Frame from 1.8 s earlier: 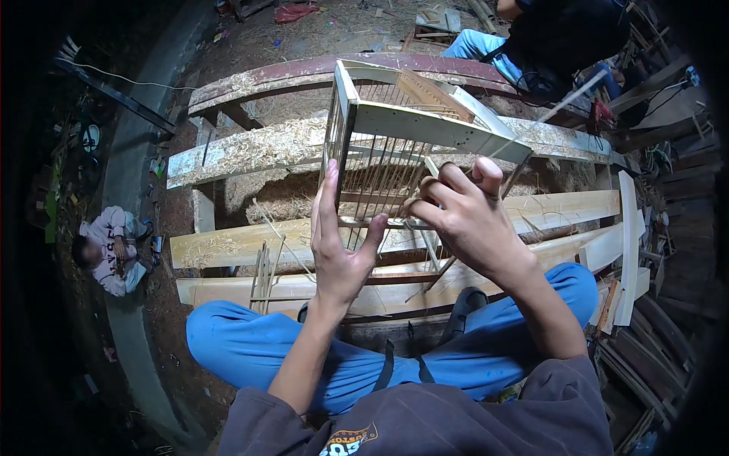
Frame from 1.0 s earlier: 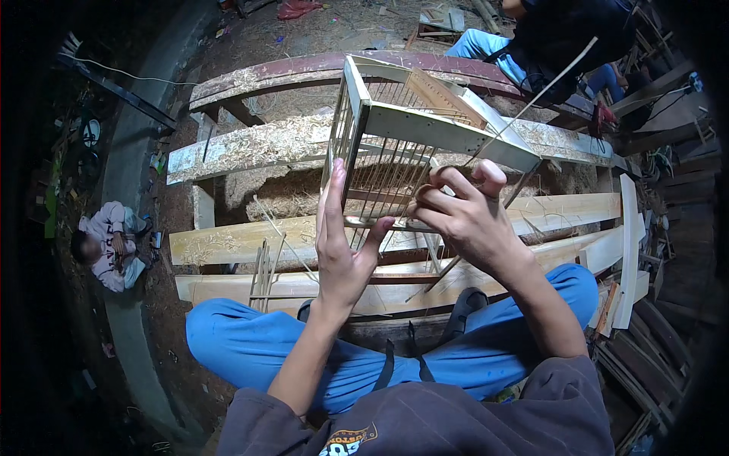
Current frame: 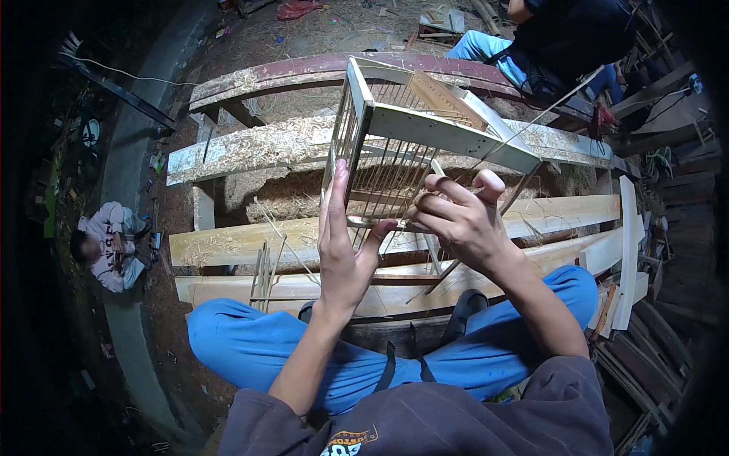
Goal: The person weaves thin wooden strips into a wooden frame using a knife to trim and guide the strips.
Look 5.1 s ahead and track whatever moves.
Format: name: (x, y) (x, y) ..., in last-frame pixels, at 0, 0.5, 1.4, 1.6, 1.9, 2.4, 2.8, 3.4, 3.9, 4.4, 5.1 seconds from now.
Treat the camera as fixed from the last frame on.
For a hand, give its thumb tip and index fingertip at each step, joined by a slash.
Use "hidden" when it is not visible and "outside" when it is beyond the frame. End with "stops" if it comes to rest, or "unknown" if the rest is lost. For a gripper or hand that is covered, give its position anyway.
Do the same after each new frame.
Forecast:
wooden birdcage frame: (410, 169) (412, 166) (425, 166) (424, 167) (425, 167) (430, 166) (428, 166) (420, 168) (411, 167) (374, 171) (373, 186)
long thin wooden strip: (497, 149) (493, 141) (513, 147) (511, 147) (513, 149) (524, 145) (523, 144) (559, 133) (543, 164) hidden hidden
left hand: (390, 225)/(341, 175) (391, 223)/(348, 169) (400, 215)/(368, 155) (400, 216)/(367, 157) (401, 213)/(369, 155) (399, 204)/(374, 148) (389, 200)/(368, 147) (385, 206)/(365, 154) (352, 193)/(327, 150) (321, 184)/(288, 148) (320, 173)/(300, 158)
right hand: (424, 221)/(417, 217) (430, 210)/(429, 211) (446, 214)/(440, 204) (442, 216)/(438, 206) (443, 217)/(440, 209) (451, 210)/(454, 206) (446, 207)/(451, 204) (457, 199)/(463, 198) (442, 196)/(445, 183) (440, 169)/(441, 169) (427, 141)/(426, 151)

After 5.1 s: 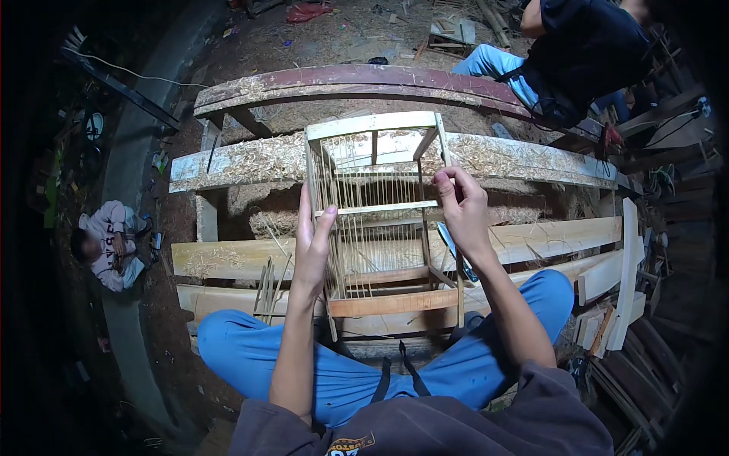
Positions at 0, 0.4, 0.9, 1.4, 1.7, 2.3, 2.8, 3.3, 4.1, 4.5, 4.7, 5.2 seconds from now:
wooden birdcage frame: (382, 214) (377, 204) stops
long thin wooden strip: hidden hidden hidden hidden (437, 295) (434, 313) (424, 330) (393, 329) stops
steel-bladed knife: (454, 250) (454, 250) (454, 250) (454, 250) (454, 250) (470, 230) (448, 244) (409, 282) (413, 275) (489, 194) (430, 254) (413, 277)
left hand: (330, 205)/(309, 184) (326, 182)/(311, 173) (346, 189)/(337, 172) (442, 227)/(450, 220) (441, 224)/(444, 225) (451, 242)/(454, 241) (433, 250)/(441, 248) (419, 274)/(426, 268) (407, 270)/(413, 260) (412, 266)/(417, 276) (410, 268)/(416, 264) (416, 272)/(419, 261)
right hand: (439, 175)/(438, 184) (432, 162)/(430, 168) (425, 186)/(424, 182) (449, 234)/(437, 237) (476, 227)/(477, 217) (467, 250)/(477, 235) (464, 258)/(468, 244) (432, 285)/(437, 267) (436, 273)/(441, 260) (503, 209)/(510, 203) (452, 258)/(462, 250) (437, 279)/(444, 265)

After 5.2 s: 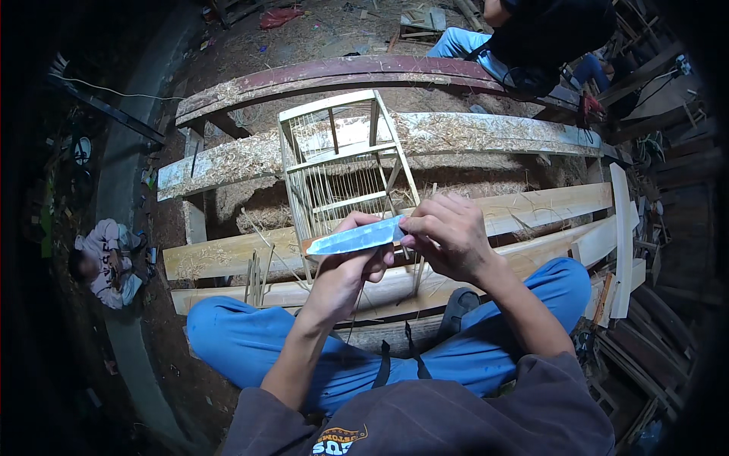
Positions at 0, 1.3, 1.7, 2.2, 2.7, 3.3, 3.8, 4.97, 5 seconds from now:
wooden birdcage frame: (346, 181) (346, 181) (346, 181) (346, 181) (346, 181) (348, 180) (338, 178) (382, 178) (383, 178)
long thin wooden strip: (361, 296) (421, 272) (428, 282) (439, 283) (412, 171) (398, 87) (389, 68) (452, 128) (453, 130)
steel-bladed knife: (370, 235) (446, 191) (449, 213) (440, 213) (440, 213) (440, 213) (440, 213) hidden hidden
left hand: (379, 235)/(382, 225) (417, 212)/(420, 209) (428, 214)/(427, 215) (382, 198)/(384, 200) (332, 203)/(338, 204) (296, 181)/(279, 172) (277, 171)/(273, 179) (317, 205)/(302, 205) (320, 205)/(303, 205)
right hand: (402, 240)/(407, 225) (455, 222)/(451, 203) (451, 242)/(445, 221) (406, 237)/(400, 220) (368, 191)/(361, 185) (393, 141)/(398, 147) (388, 148)/(390, 151) (395, 192)/(389, 192) (395, 190)/(389, 191)

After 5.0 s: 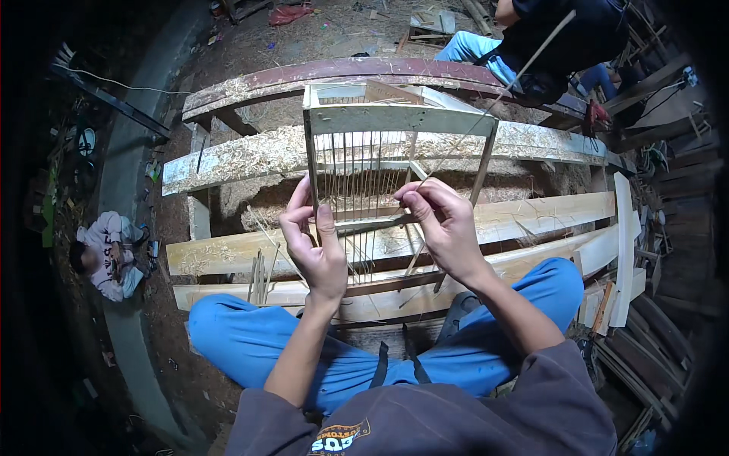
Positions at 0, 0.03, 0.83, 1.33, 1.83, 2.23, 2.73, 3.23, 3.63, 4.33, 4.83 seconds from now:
long thin wooden strip: (465, 137) (465, 139) (437, 117) (436, 122) (421, 117) (435, 123) (478, 150) (463, 138) (430, 123) (423, 122) (432, 122)
left hand: (328, 208)/(313, 207) (331, 208)/(313, 207) (382, 226)/(330, 202) (381, 225)/(326, 196) (381, 225)/(324, 190) (376, 221)/(325, 188) (377, 220)/(326, 185) (387, 225)/(333, 191) (386, 221)/(331, 184) (382, 221)/(326, 181) (385, 220)/(333, 183)

